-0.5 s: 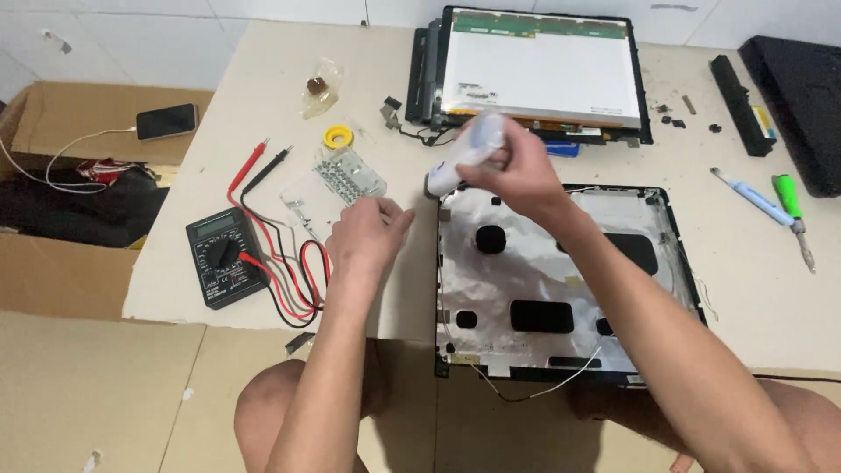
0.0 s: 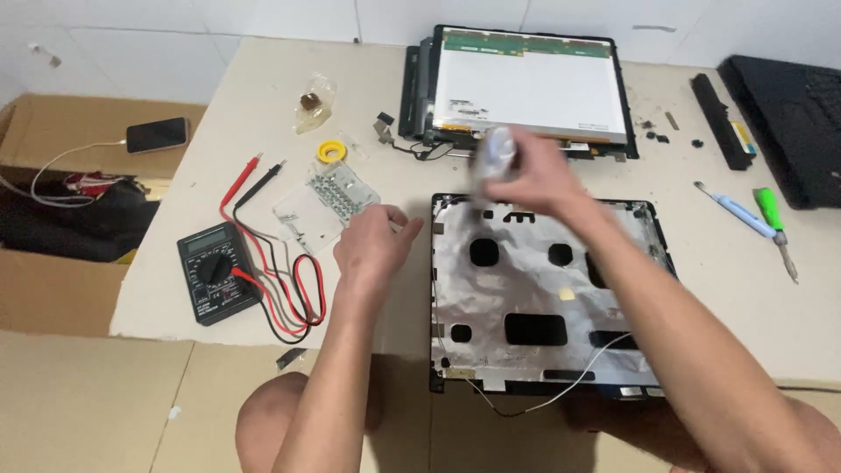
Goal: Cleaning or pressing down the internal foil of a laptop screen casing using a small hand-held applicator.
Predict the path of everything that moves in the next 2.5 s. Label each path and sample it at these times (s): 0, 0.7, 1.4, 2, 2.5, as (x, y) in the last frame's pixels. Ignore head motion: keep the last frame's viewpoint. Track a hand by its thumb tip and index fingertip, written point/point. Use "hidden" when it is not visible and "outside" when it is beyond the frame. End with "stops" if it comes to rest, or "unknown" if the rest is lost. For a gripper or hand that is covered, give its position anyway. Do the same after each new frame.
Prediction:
white hand-held applicator brush: (491, 164) (591, 165) (637, 177) (691, 179) (698, 198)
left hand: (416, 219)/(400, 222) (439, 219)/(424, 232) (436, 238)/(427, 235) (432, 233)/(418, 245) (434, 231)/(420, 250)
right hand: (482, 193)/(488, 155) (586, 170)/(617, 122) (615, 183)/(645, 169) (676, 179)/(709, 158) (693, 214)/(704, 177)

